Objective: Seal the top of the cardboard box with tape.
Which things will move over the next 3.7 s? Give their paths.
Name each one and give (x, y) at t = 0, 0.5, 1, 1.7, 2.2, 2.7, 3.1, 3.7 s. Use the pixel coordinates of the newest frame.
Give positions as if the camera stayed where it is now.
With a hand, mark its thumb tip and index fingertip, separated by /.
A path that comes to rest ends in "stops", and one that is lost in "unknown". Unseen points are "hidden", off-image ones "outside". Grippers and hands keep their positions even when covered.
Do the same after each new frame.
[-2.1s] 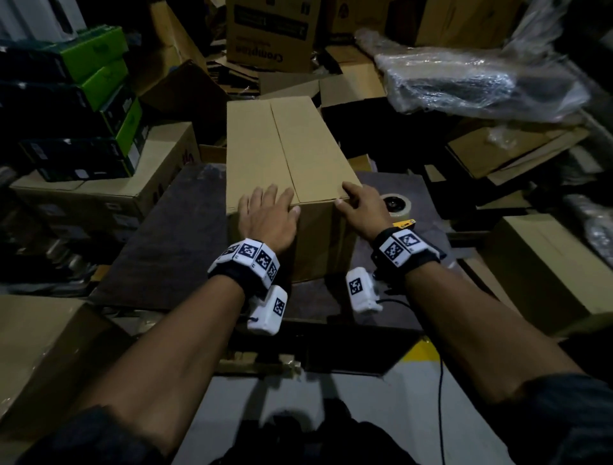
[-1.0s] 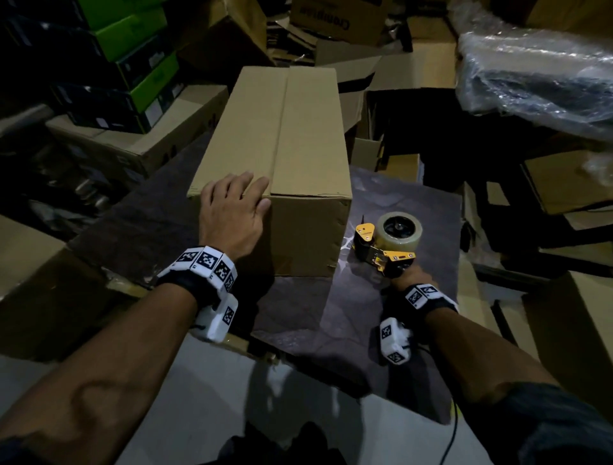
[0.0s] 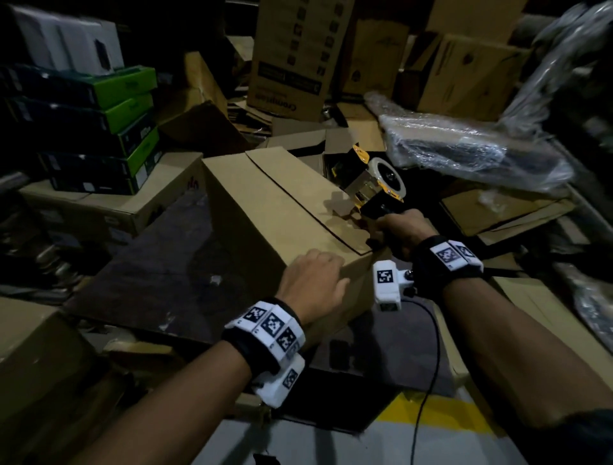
plain brown cardboard box: (285, 230) (289, 236) (299, 241) stops
yellow tape dispenser with clear tape roll: (375, 187) (326, 151) (293, 120) (262, 108) (273, 122) (258, 115) (255, 115) (286, 128)
left hand: (348, 274)/(340, 263) (289, 243)/(286, 236) (281, 211)/(271, 225) (238, 135)/(252, 159) (245, 138)/(250, 140) (251, 142)/(256, 147) (246, 145)/(251, 151) (225, 139)/(224, 146)
right hand: (377, 228)/(383, 227) (327, 193)/(330, 194) (302, 167)/(308, 160) (274, 156)/(279, 145) (275, 170)/(282, 162) (269, 160)/(268, 160) (263, 160)/(265, 161) (289, 172)/(297, 171)

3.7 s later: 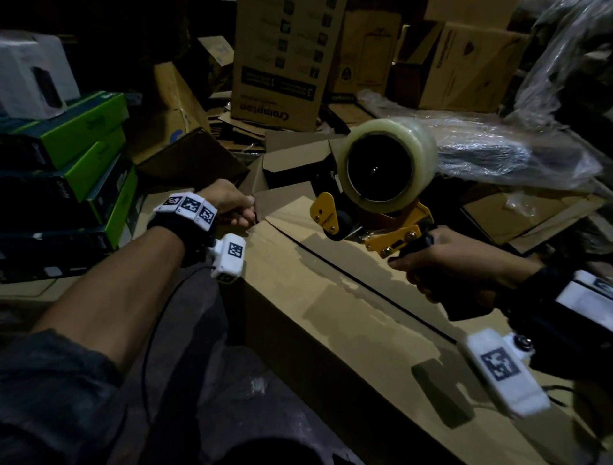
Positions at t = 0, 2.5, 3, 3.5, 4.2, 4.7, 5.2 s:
yellow tape dispenser with clear tape roll: (381, 201) (366, 213) (431, 249) (524, 303) (556, 324) (578, 335) (566, 339)
right hand: (390, 267)/(406, 267) (384, 268)/(393, 273) (461, 320)/(453, 312) (561, 395)/(548, 392) (597, 431)/(597, 426) outside/(608, 423) (582, 430)/(585, 431)

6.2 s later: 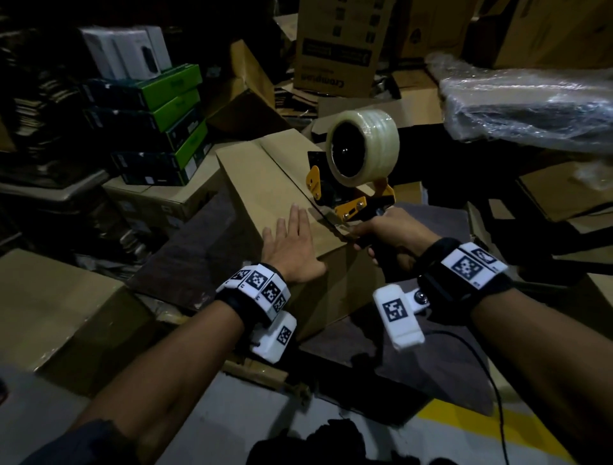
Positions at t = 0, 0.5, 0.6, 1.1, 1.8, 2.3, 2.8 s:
yellow tape dispenser with clear tape roll: (356, 173) (356, 190) (356, 190) (382, 206) (434, 248) (415, 247) (417, 247)
left hand: (332, 265)/(304, 207) (341, 253)/(311, 202) (339, 251)/(314, 201) (339, 244)/(323, 201) (333, 229)/(317, 197) (331, 230)/(333, 197) (327, 228)/(326, 198)
right hand: (355, 232)/(354, 237) (346, 245)/(351, 246) (348, 247)/(353, 249) (370, 266)/(380, 267) (416, 316)/(424, 317) (401, 312)/(411, 315) (402, 307)/(408, 310)

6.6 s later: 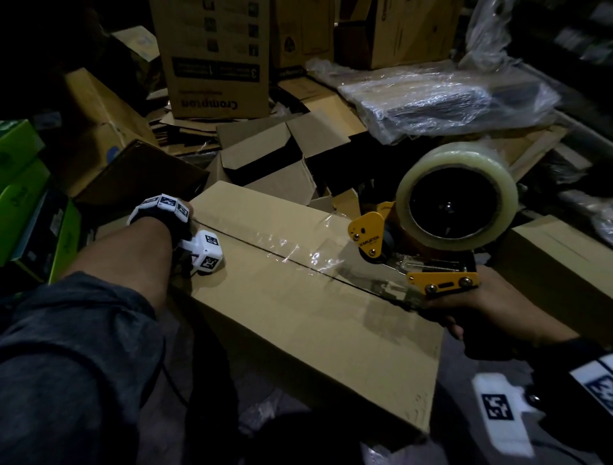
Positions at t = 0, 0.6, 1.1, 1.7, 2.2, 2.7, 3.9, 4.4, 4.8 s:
yellow tape dispenser with clear tape roll: hidden (434, 227) (446, 236) (568, 255) (573, 284) (540, 308) (522, 343) (529, 384) (558, 383)

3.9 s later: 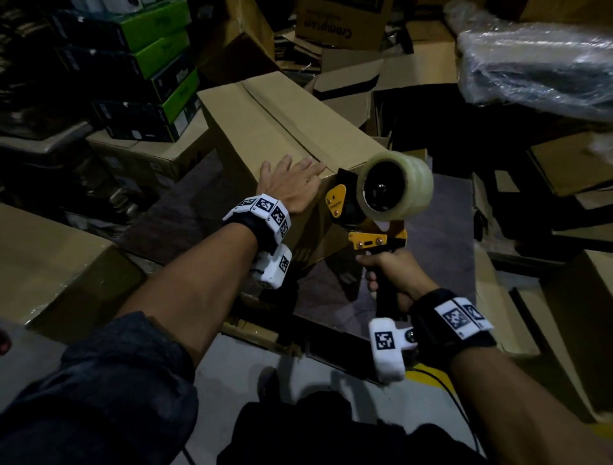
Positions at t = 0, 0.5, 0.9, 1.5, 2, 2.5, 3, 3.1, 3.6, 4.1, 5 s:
yellow tape dispenser with clear tape roll: (381, 209) (392, 263) (409, 267) (422, 256) (437, 231) (414, 209) (401, 185) (412, 172) (424, 147) (368, 126) (362, 117)
left hand: (315, 175)/(322, 159) (340, 171)/(320, 165) (344, 197)/(325, 148) (333, 197)/(323, 153) (353, 198)/(353, 232) (343, 211)/(350, 233) (331, 212)/(335, 219) (317, 198)/(319, 202) (269, 180)/(275, 193) (234, 188)/(242, 207) (252, 189)/(268, 209)
right hand: (360, 260)/(369, 261) (371, 311)/(372, 309) (380, 314)/(385, 314) (384, 301)/(394, 304) (391, 281)/(403, 289) (385, 274)/(392, 275) (393, 243)/(399, 251) (397, 230)/(400, 236) (395, 208)/(399, 202) (353, 177)/(362, 170) (387, 159)/(404, 151)

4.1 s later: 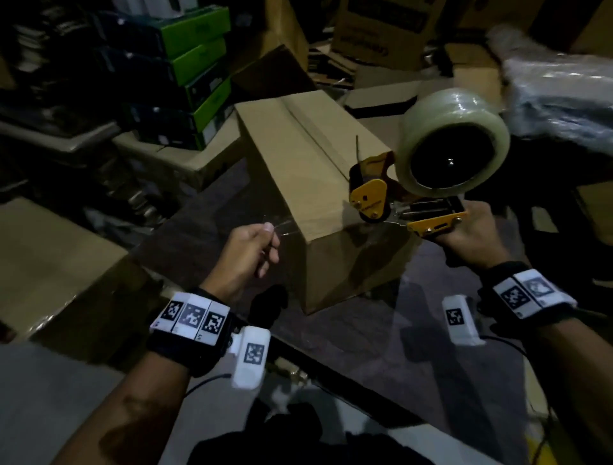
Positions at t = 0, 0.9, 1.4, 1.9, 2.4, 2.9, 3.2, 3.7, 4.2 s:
yellow tape dispenser with clear tape roll: (433, 173) (426, 161) (410, 164) (406, 166) (419, 167) (417, 180) (420, 177) (409, 159) (462, 137)
left hand: (269, 224)/(277, 247) (291, 228)/(307, 253) (292, 239)/(307, 259) (298, 243)/(309, 266) (311, 236)/(301, 225) (306, 258)/(298, 229) (309, 220)/(310, 220) (305, 223)/(311, 238) (307, 223)/(329, 230)
right hand: (408, 228)/(419, 219) (447, 207)/(471, 203) (440, 207)/(449, 201) (433, 208)/(444, 203) (447, 209)/(462, 206) (448, 224)/(460, 219) (449, 220)/(465, 217) (441, 195)/(465, 188) (490, 174)/(509, 170)

